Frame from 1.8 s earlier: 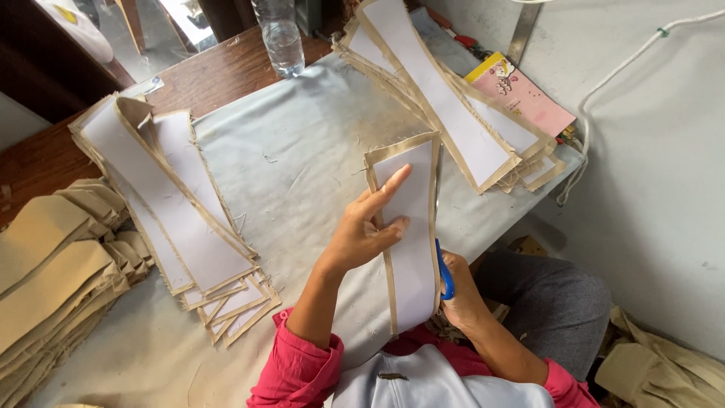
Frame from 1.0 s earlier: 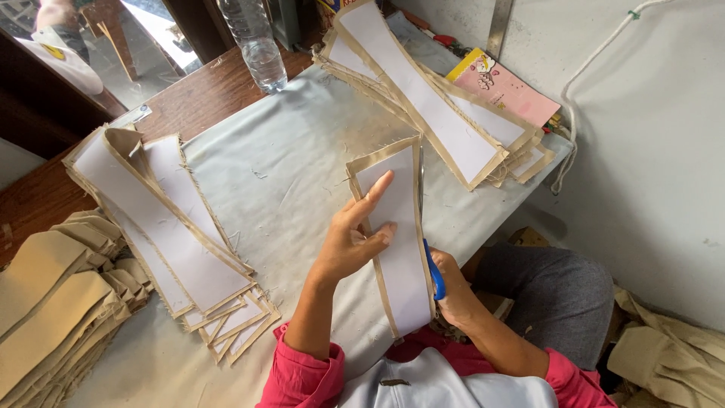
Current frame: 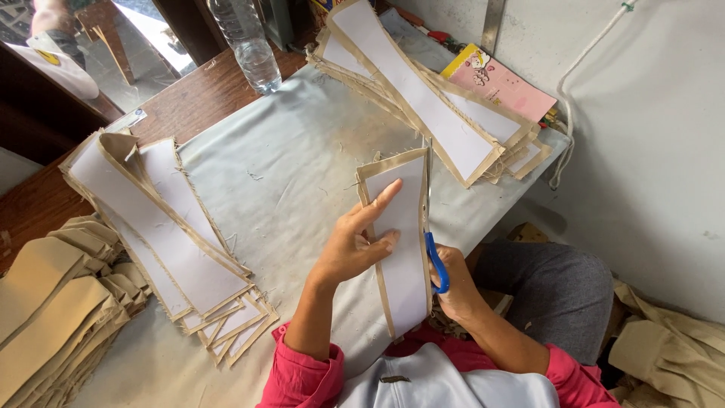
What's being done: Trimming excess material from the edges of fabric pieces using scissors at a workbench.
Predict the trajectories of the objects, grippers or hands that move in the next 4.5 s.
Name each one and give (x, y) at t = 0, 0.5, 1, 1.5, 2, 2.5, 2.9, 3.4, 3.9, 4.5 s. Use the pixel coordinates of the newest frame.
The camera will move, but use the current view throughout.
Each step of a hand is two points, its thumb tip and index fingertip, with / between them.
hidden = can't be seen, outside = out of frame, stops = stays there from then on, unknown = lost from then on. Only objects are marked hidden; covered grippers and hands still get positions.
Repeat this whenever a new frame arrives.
blue-handled scissors: (429, 232) (474, 194) (542, 174) (490, 182) (417, 227) (414, 250) (416, 246) (415, 244) (415, 247) (420, 240)
white and beige fabric collar piece: (401, 244) (412, 253) (424, 184) (365, 206) (293, 214) (287, 210) (290, 209) (290, 209) (291, 209) (297, 210)
left hand: (390, 242)/(392, 191) (409, 257)/(413, 196) (364, 210)/(345, 168) (440, 236)/(426, 227) (352, 183)/(350, 178) (352, 192)/(346, 178) (358, 191)/(355, 176) (358, 191)/(357, 179) (361, 193)/(357, 183) (378, 199)/(370, 188)
right hand: (420, 257)/(420, 276) (443, 205)/(431, 224) (498, 173)/(501, 182) (445, 190)/(438, 207) (401, 262)/(403, 269) (410, 287)/(419, 298) (410, 284)/(417, 293) (412, 279)/(420, 290) (409, 284)/(422, 299) (412, 277)/(420, 287)

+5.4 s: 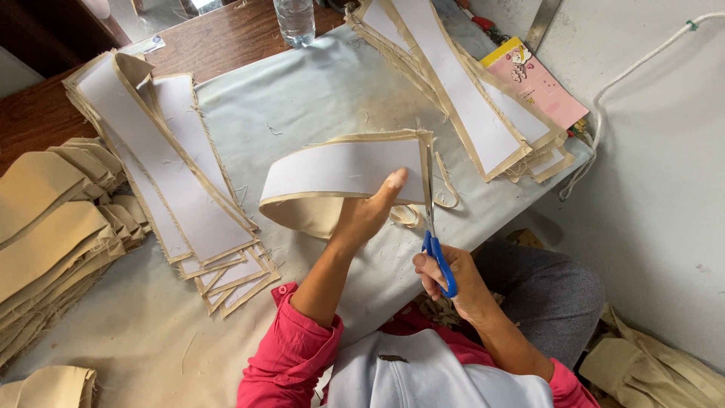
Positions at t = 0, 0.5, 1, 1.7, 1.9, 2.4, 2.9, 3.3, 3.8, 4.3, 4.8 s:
blue-handled scissors: (432, 226) (435, 225) (440, 221) (442, 221) (442, 218) (434, 238) (426, 257) (425, 257) (429, 256) (440, 249) (447, 241)
white and beige fabric collar piece: (319, 171) (324, 174) (329, 176) (330, 170) (331, 170) (297, 159) (289, 154) (286, 155) (283, 155) (271, 161) (277, 170)
left hand: (404, 176)/(393, 159) (410, 183)/(401, 161) (417, 192)/(416, 173) (417, 189)/(410, 169) (420, 193)/(414, 174) (372, 162)/(362, 143) (363, 155)/(361, 144) (361, 154)/(367, 147) (354, 147)/(354, 143) (349, 221)/(340, 190) (348, 209)/(352, 185)
right hand: (414, 257)/(418, 273) (417, 254)/(421, 272) (421, 247)/(422, 265) (427, 246)/(419, 263) (427, 241)/(421, 260) (422, 271)/(430, 289) (421, 296)/(432, 306) (418, 293)/(432, 305) (418, 291)/(434, 305) (428, 278)/(437, 296) (435, 270)/(440, 291)

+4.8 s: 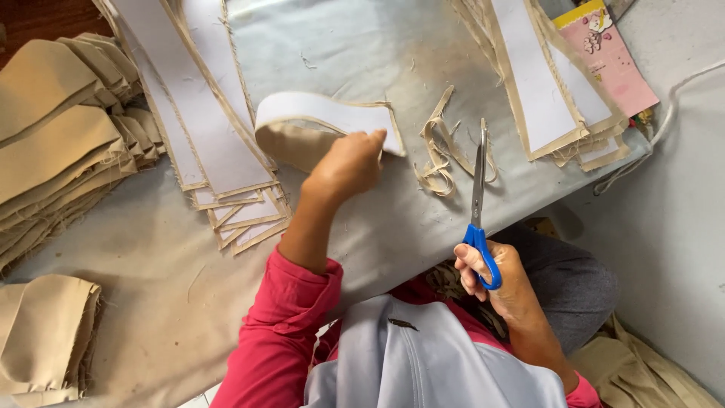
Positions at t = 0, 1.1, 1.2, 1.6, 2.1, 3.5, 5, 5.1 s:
blue-handled scissors: (476, 218) (449, 220) (448, 220) (451, 218) (452, 218) (449, 218) (538, 258) (532, 258)
white and beige fabric collar piece: (304, 110) (353, 94) (352, 93) (351, 95) (349, 96) (347, 96) outside outside
left hand: (373, 166)/(381, 141) (436, 125)/(435, 95) (430, 123)/(430, 96) (430, 121)/(428, 96) (428, 121)/(427, 96) (428, 121)/(425, 94) outside (239, 8)/outside
right hand: (457, 245)/(458, 267) (430, 256)/(439, 264) (430, 255)/(440, 264) (433, 251)/(440, 263) (434, 249)/(441, 264) (432, 249)/(439, 262) (512, 280)/(512, 302) (509, 278)/(509, 301)

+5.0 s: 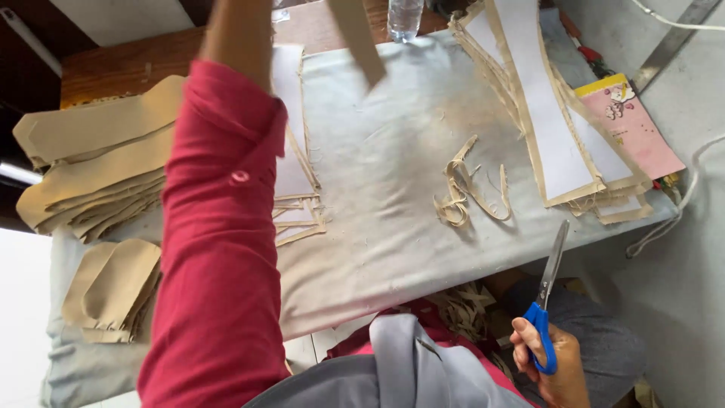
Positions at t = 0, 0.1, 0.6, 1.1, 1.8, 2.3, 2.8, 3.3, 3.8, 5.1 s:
blue-handled scissors: (543, 300) (537, 300) (534, 313) (567, 352) (547, 341) (564, 367) (532, 338) (562, 363) (560, 365) (540, 345)
white and beige fabric collar piece: (357, 40) (341, 49) (277, 87) (272, 95) stops
white and beige fabric collar piece: (537, 93) (537, 93) (537, 93) (537, 93) (537, 93) (535, 90) (431, 105) (431, 105) (436, 98) (406, 160)
bunch of beige fabric trimmings: (467, 189) (467, 189) (467, 189) (467, 189) (467, 189) (467, 189) (467, 189) (477, 306) hidden hidden
left hand: (328, 51)/(332, 25) (304, 63)/(306, 37) (279, 173)/(276, 163) (524, 192)/(525, 167) (540, 217)/(548, 202) (454, 118)/(464, 115) (416, 167)/(408, 152) (498, 223)/(506, 226) (405, 119)/(409, 116) (468, 178)/(462, 182)
right hand: (515, 318)/(514, 342) (513, 317)/(511, 341) (511, 331)/(510, 354) (538, 359)/(531, 382) (521, 354)/(517, 376) (536, 372)/(531, 394) (508, 353)/(507, 375) (533, 371)/(526, 393) (531, 372)/(526, 395) (512, 358)/(510, 379)

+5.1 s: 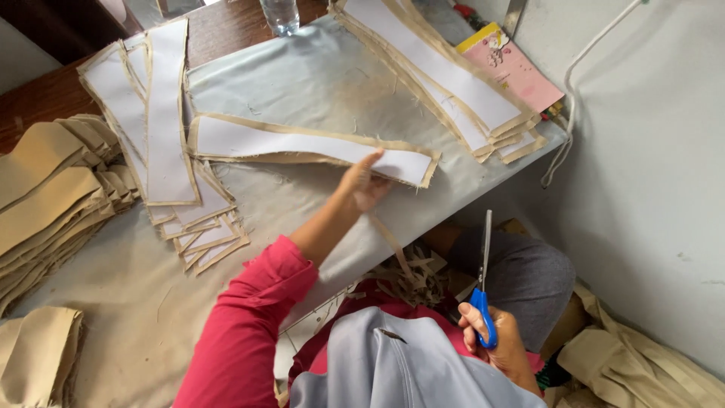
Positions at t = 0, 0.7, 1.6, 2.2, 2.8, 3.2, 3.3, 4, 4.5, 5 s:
blue-handled scissors: (481, 284) (409, 231) (377, 201) (379, 204) (383, 207) (389, 200) (390, 200) (388, 205) (395, 200) (397, 199)
white and beige fabric collar piece: (312, 145) (260, 151) (240, 145) (244, 149) (250, 150) (257, 153) (258, 153) (259, 154) (264, 152) (266, 151)
left hand: (383, 149)/(381, 154) (327, 149)/(340, 139) (314, 137)/(333, 128) (320, 143)/(346, 135) (331, 151)/(351, 143) (347, 161)/(367, 158) (347, 157)/(370, 156) (345, 159)/(370, 159) (355, 166)/(378, 169) (360, 165)/(379, 171)
right hand: (461, 304)/(463, 324) (393, 263)/(401, 267) (361, 225)/(370, 241) (361, 231)/(372, 247) (365, 231)/(375, 250) (370, 224)/(376, 243) (371, 224)/(376, 243) (368, 227)/(375, 247) (377, 220)/(377, 242) (380, 221)/(378, 243)

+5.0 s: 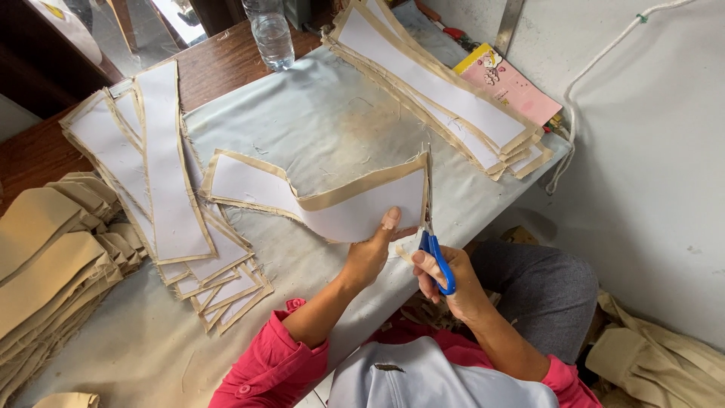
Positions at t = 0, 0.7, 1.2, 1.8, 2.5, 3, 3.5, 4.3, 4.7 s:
blue-handled scissors: (429, 228) (427, 244) (424, 263) (421, 257) (418, 255) (424, 258) (424, 255) (425, 272) (426, 275)
white and beige fabric collar piece: (317, 204) (310, 181) (312, 144) (314, 147) (316, 148) (316, 148) (330, 154) (303, 144) (302, 145)
left hand: (398, 201)/(410, 202) (373, 192)/(357, 177) (346, 168)/(340, 159) (354, 174)/(350, 164) (356, 176)/(352, 165) (360, 175)/(344, 160) (381, 199)/(368, 150) (347, 182)/(326, 131) (342, 186)/(334, 132)
right hand: (414, 252)/(414, 274) (416, 273)/(421, 289) (413, 295)/(423, 308) (412, 290)/(420, 302) (411, 286)/(420, 300) (412, 287)/(425, 304) (418, 288)/(425, 300) (418, 308)/(430, 320) (423, 311)/(435, 322)

